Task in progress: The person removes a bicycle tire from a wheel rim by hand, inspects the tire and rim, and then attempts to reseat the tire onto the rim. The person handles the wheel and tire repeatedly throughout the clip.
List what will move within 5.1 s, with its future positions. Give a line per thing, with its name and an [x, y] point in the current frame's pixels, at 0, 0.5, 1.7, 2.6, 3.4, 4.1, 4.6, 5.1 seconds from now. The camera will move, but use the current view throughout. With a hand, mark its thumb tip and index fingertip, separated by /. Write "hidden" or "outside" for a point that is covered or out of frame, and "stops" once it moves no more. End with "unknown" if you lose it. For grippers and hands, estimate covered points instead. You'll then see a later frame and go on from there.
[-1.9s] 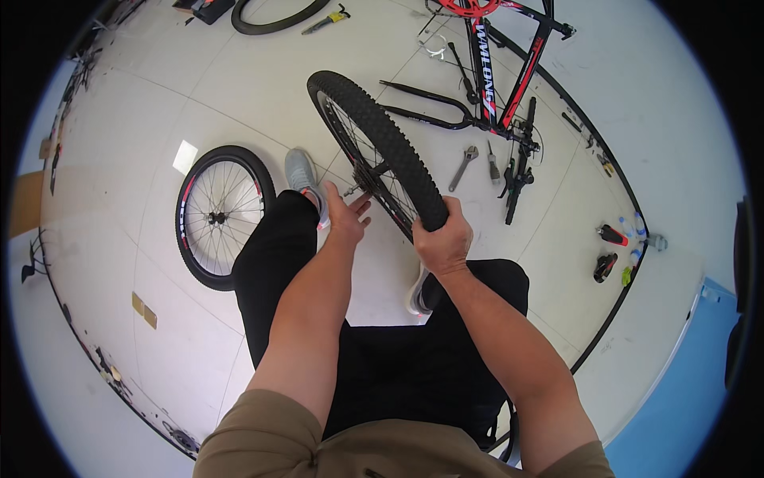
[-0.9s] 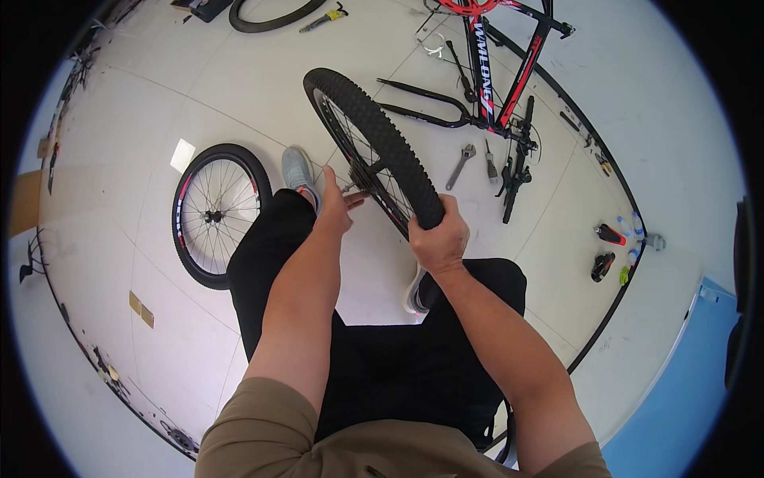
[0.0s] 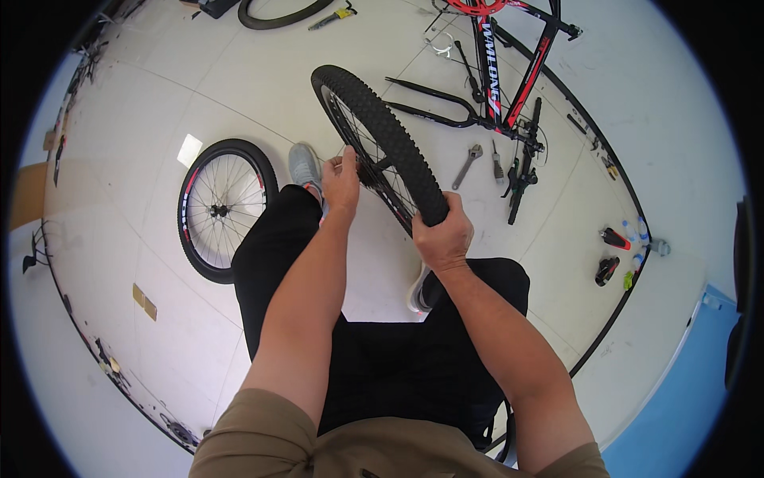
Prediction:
rear bicycle wheel with black tire and cassette: [382, 163] [385, 162] [382, 162] [378, 151] [346, 149] [348, 142] [352, 130] [361, 134]
left hand: [349, 146]/[349, 158] [334, 166]/[349, 185] [331, 174]/[348, 186] [335, 157]/[343, 159] [384, 128]/[371, 119] [389, 118]/[369, 100] [405, 119]/[403, 119] [400, 108]/[391, 106]
right hand: [420, 213]/[437, 196] [422, 213]/[439, 197] [422, 212]/[437, 195] [408, 208]/[420, 194] [382, 169]/[403, 159] [396, 132]/[417, 127] [402, 118]/[421, 112] [419, 127]/[429, 122]

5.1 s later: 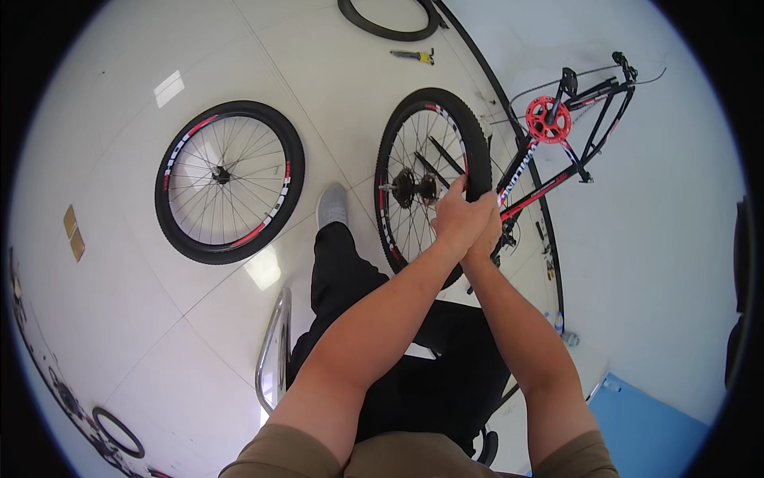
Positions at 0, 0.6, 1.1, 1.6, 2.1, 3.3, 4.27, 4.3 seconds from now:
rear bicycle wheel with black tire and cassette: [424, 186] [428, 178] [439, 179] [449, 181] [459, 172] [461, 184] [453, 177] [453, 177]
left hand: [490, 196]/[467, 182] [440, 131]/[428, 138] [428, 106]/[442, 128] [442, 118]/[452, 138] [457, 122]/[457, 133] [497, 213]/[480, 176] [471, 177]/[468, 179] [472, 177]/[468, 179]
right hand: [467, 204]/[472, 202] [410, 212]/[414, 188] [408, 221]/[412, 195] [435, 199]/[412, 199] [435, 206]/[417, 203] [510, 188]/[492, 185] [488, 183]/[481, 175] [488, 183]/[481, 175]

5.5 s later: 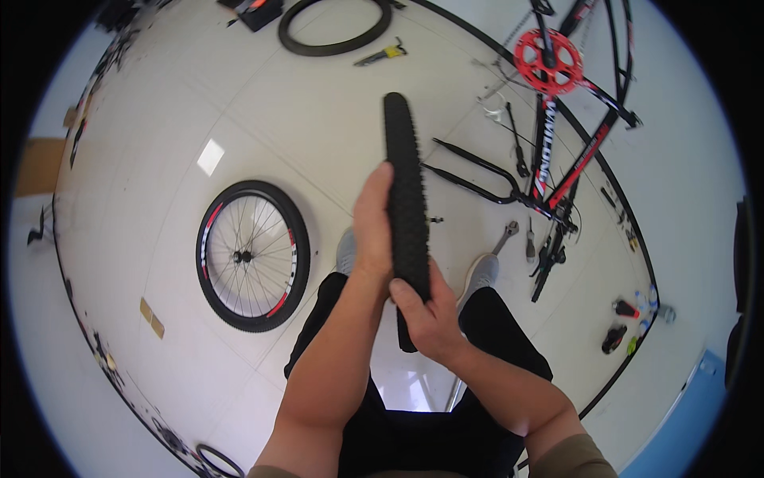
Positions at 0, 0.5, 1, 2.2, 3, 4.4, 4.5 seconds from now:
rear bicycle wheel with black tire and cassette: [408, 220] [424, 220] [425, 225] stops
left hand: [376, 165]/[410, 183] [365, 155]/[401, 176] [352, 155]/[389, 185] [352, 161]/[383, 184] stops
right hand: [396, 285]/[402, 247] [390, 266]/[406, 218] [367, 287]/[384, 229] stops

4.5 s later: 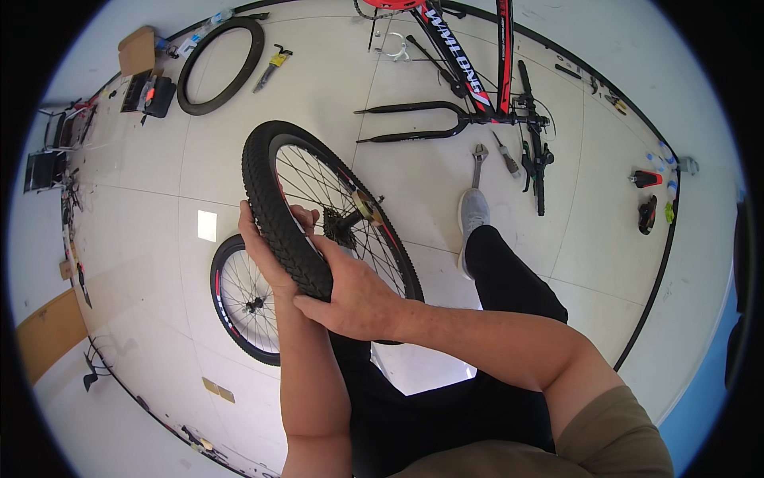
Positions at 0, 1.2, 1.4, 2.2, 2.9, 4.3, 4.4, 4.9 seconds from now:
rear bicycle wheel with black tire and cassette: [337, 223] [338, 225] [338, 225] [335, 220] [335, 222] [328, 197] [321, 185] [312, 183]
left hand: [244, 208]/[282, 203] [244, 210]/[284, 203] [243, 211]/[281, 201] [242, 203]/[280, 186] [256, 207]/[284, 187] [259, 213]/[296, 171] [259, 208]/[298, 170] [282, 190]/[311, 183]
right hand: [303, 301]/[310, 243] [306, 303]/[312, 241] [306, 303]/[311, 242] [297, 297]/[301, 233] [304, 302]/[308, 242] [341, 224]/[337, 242] [347, 221]/[343, 237] [350, 216]/[346, 220]

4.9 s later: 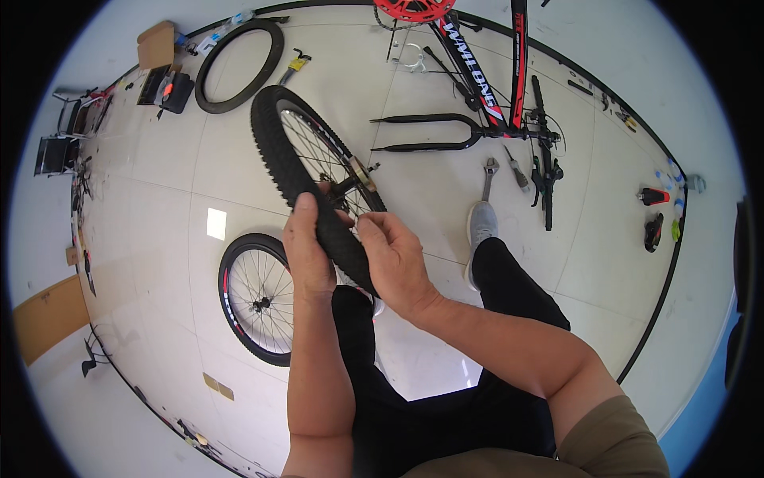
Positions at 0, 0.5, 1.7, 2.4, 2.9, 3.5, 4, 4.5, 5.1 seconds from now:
rear bicycle wheel with black tire and cassette: [328, 189] [353, 209] [361, 254] [365, 262] [340, 189] [353, 199] [362, 217] [365, 240] [369, 244]
left hand: [299, 194]/[327, 189] [349, 257]/[356, 240] [282, 194]/[321, 206] [300, 194]/[338, 195] [284, 211]/[321, 195] [359, 259]/[364, 233] [280, 201]/[332, 177] [283, 199]/[334, 206] [300, 197]/[346, 194]
right hand: [364, 222]/[360, 226] [373, 185]/[362, 206] [369, 223]/[369, 220] [351, 223]/[339, 231] [353, 232]/[346, 247] [385, 183]/[378, 191] [379, 192]/[368, 211] [386, 193]/[374, 211] [368, 214]/[355, 231]

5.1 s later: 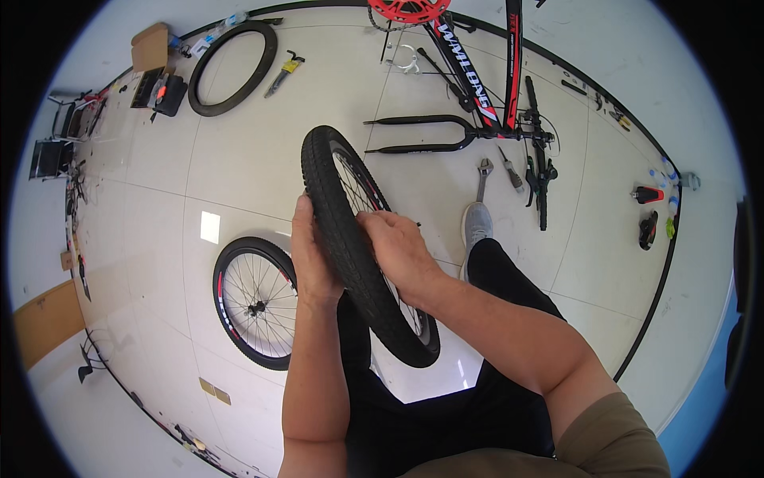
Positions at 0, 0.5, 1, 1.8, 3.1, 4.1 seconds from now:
rear bicycle wheel with black tire and cassette: [365, 246] [360, 257] [343, 204] [340, 194] [354, 255] [320, 180]
left hand: [295, 199]/[342, 196] [284, 200]/[331, 211] [286, 218]/[321, 208] [247, 221]/[283, 207] [268, 201]/[315, 193] [265, 224]/[287, 187]
right hand: [364, 216]/[351, 234] [345, 236]/[338, 272] [356, 231]/[351, 265] [370, 197]/[356, 214] [359, 223]/[352, 233] [342, 229]/[329, 239]

